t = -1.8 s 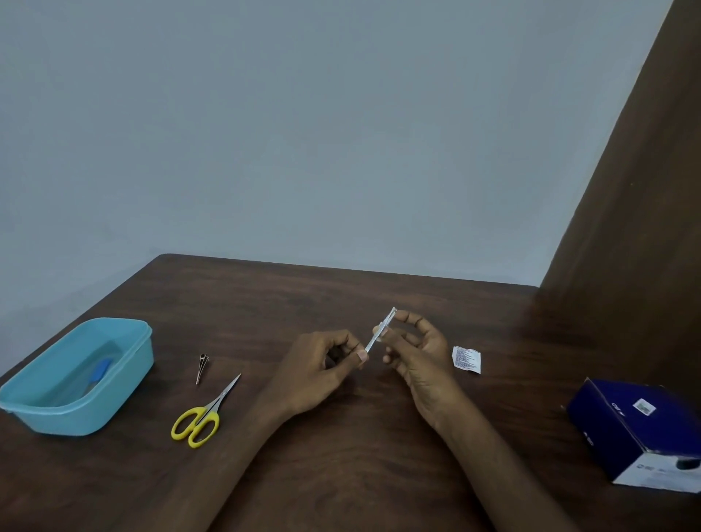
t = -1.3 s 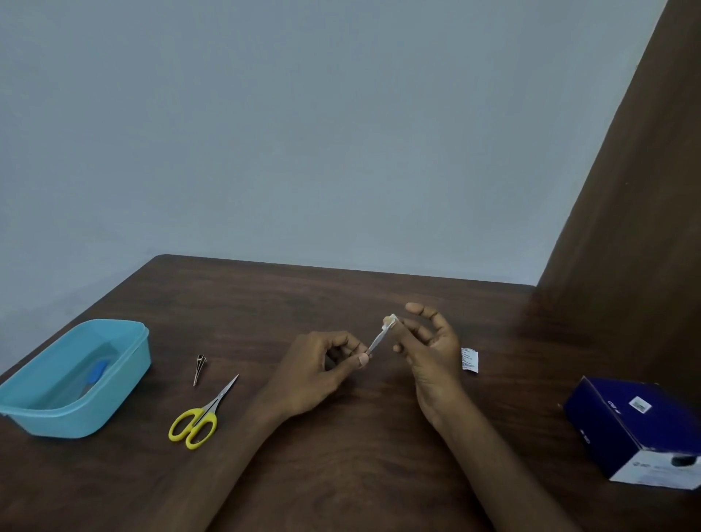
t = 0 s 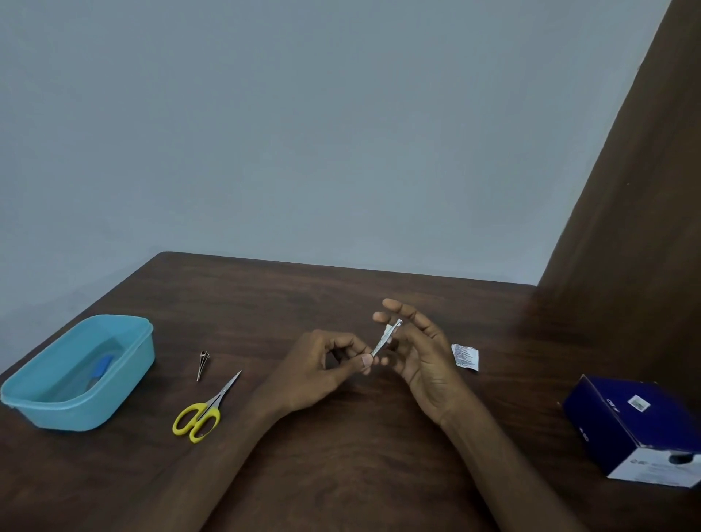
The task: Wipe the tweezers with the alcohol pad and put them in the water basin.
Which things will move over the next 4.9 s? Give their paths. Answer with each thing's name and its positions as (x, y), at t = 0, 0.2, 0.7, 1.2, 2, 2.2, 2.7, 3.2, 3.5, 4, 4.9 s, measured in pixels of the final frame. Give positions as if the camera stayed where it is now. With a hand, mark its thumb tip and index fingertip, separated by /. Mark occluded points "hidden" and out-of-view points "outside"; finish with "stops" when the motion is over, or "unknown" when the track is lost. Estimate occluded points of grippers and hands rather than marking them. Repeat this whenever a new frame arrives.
metal tweezers: (387, 337) (389, 338) (378, 319) (379, 315) (379, 322) (377, 321) (380, 323) stops
white alcohol pad: (389, 330) (391, 339) (379, 323) (379, 324) (390, 313) (381, 322) (391, 317) (389, 316) (392, 314) (400, 314) (398, 312)
left hand: (369, 356)/(372, 364) (370, 357)/(375, 364) (356, 341)/(361, 353) (359, 336)/(363, 346) (364, 341)/(368, 337) (363, 342)/(368, 343) (361, 337)/(361, 350) stops
right hand: (389, 328)/(381, 306) (390, 330)/(385, 307) (378, 332)/(382, 319) (376, 330)/(391, 309) (386, 321)/(399, 303) (379, 327)/(389, 311) (390, 321)/(402, 306) (387, 319)/(403, 304) (389, 318)/(405, 304) (397, 315)/(415, 307) (404, 313)/(409, 310)

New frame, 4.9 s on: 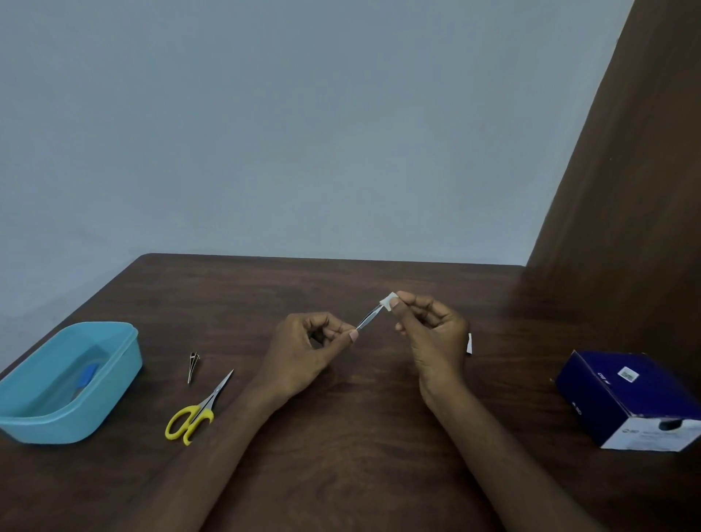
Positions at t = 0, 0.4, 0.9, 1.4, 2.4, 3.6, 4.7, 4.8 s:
white alcohol pad: (389, 301) (379, 315) (373, 318) (377, 318) (366, 324) (377, 320) (402, 308) (384, 313)
left hand: (354, 332)/(351, 338) (352, 333)/(349, 335) (348, 329)/(346, 331) (352, 330)/(349, 330) (352, 336)/(359, 323) (350, 334)/(349, 337) stops
right hand: (394, 302)/(399, 298) (379, 314)/(386, 305) (374, 323)/(373, 324) (375, 318)/(377, 326) (363, 326)/(379, 321) (371, 320)/(393, 313) (397, 309)/(403, 305) (382, 319)/(382, 315)

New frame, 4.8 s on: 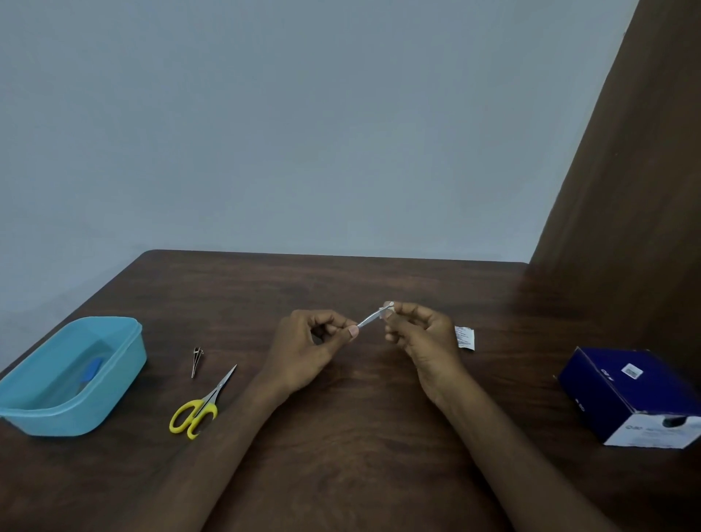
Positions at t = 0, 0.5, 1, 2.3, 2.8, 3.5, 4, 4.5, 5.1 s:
metal tweezers: (373, 316) (364, 303) (370, 308) (340, 316) (351, 318) (338, 313) (344, 312) (347, 313) (352, 320)
white alcohol pad: (387, 309) (385, 306) (363, 323) (361, 334) (355, 328) (362, 328) (360, 327) (358, 326) (362, 332)
left hand: (354, 328)/(354, 332) (346, 320)/(347, 328) (359, 334)/(357, 336) (326, 299)/(328, 297) (347, 318)/(348, 313) (325, 297)/(327, 302) (338, 302)/(328, 305) (340, 304)/(327, 308) (345, 310)/(334, 316)
right hand: (384, 315)/(385, 310) (387, 311)/(388, 307) (366, 324)/(372, 330) (359, 334)/(372, 338) (354, 326)/(358, 325) (366, 324)/(367, 325) (364, 323)/(367, 318) (357, 328)/(355, 324) (358, 334)/(358, 330)

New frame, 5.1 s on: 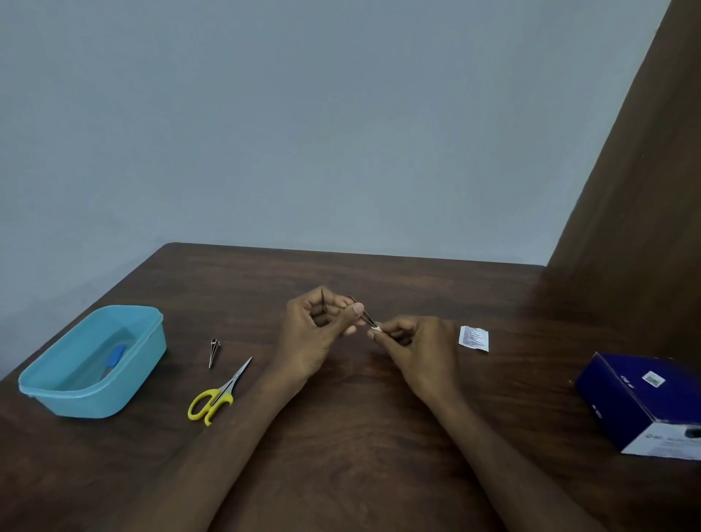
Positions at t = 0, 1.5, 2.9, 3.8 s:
metal tweezers: (366, 317) (397, 305) (381, 310) (385, 309)
white alcohol pad: (376, 329) (400, 295) (389, 305) (418, 305)
left hand: (360, 307)/(348, 313) (381, 328)/(380, 327) (367, 319)/(363, 319) (365, 315)/(359, 317)
right hand: (372, 332)/(371, 328) (403, 295)/(388, 291) (402, 307)/(391, 290) (425, 309)/(419, 304)

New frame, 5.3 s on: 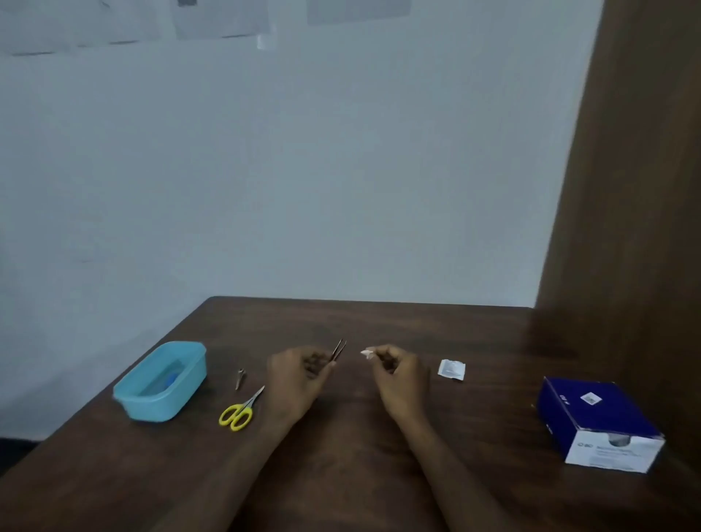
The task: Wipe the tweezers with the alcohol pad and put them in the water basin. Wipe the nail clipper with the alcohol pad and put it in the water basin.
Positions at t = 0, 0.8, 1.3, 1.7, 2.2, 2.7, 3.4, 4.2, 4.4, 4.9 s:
white alcohol pad: (368, 353) (349, 370) (344, 373) (342, 374) (352, 354) (371, 348) (368, 354) (365, 362) (367, 357) (374, 346)
metal nail clipper: (240, 380) (240, 380) (240, 380) (277, 368) (324, 353) (359, 359) (353, 345) (360, 354) (365, 352) (361, 358)
left hand: (332, 367)/(330, 362) (172, 377)/(139, 364) (219, 338)/(207, 333) (231, 379)/(230, 385) (321, 350)/(326, 341) (363, 364)/(357, 358) (352, 347)/(352, 341) (356, 355)/(359, 347) (361, 358)/(357, 353) (355, 350)/(357, 343)
right hand: (369, 356)/(364, 354) (351, 372)/(346, 369) (346, 376)/(341, 372) (346, 379)/(339, 376) (352, 355)/(352, 352) (370, 350)/(375, 348) (354, 354)/(355, 354) (364, 361)/(366, 363) (372, 356)/(371, 357) (379, 347)/(380, 336)

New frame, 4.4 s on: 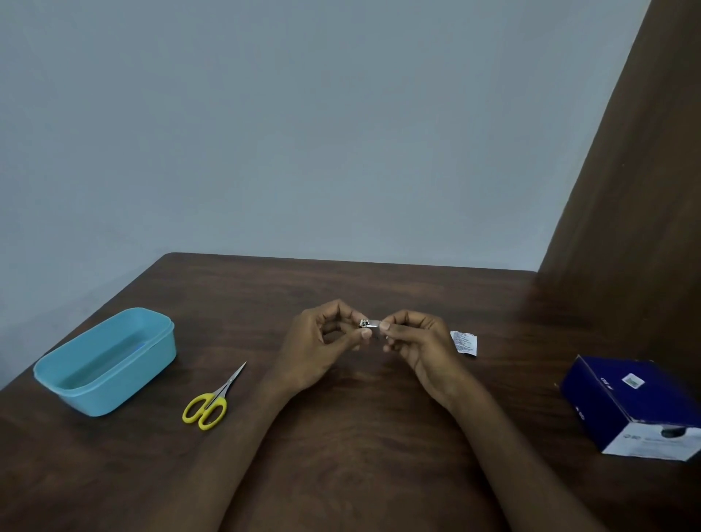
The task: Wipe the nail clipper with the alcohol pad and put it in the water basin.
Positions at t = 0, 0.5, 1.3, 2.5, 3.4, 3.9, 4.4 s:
white alcohol pad: (374, 330) (380, 316) (357, 338) (364, 333) (364, 355) (372, 341) (375, 340)
metal nail clipper: (370, 324) (364, 330) (360, 338) (365, 342) (359, 335) (370, 330) (372, 330)
left hand: (368, 332)/(363, 325) (359, 322)/(361, 313) (359, 316)/(358, 315) (358, 312)/(356, 320) (355, 310)/(354, 319) (356, 330)/(362, 319) (362, 327)/(366, 314)
right hand: (379, 329)/(381, 332) (387, 317)/(388, 304) (358, 330)/(362, 333) (362, 333)/(362, 335) (359, 344)/(361, 330) (372, 326)/(373, 328) (375, 326)/(374, 326)

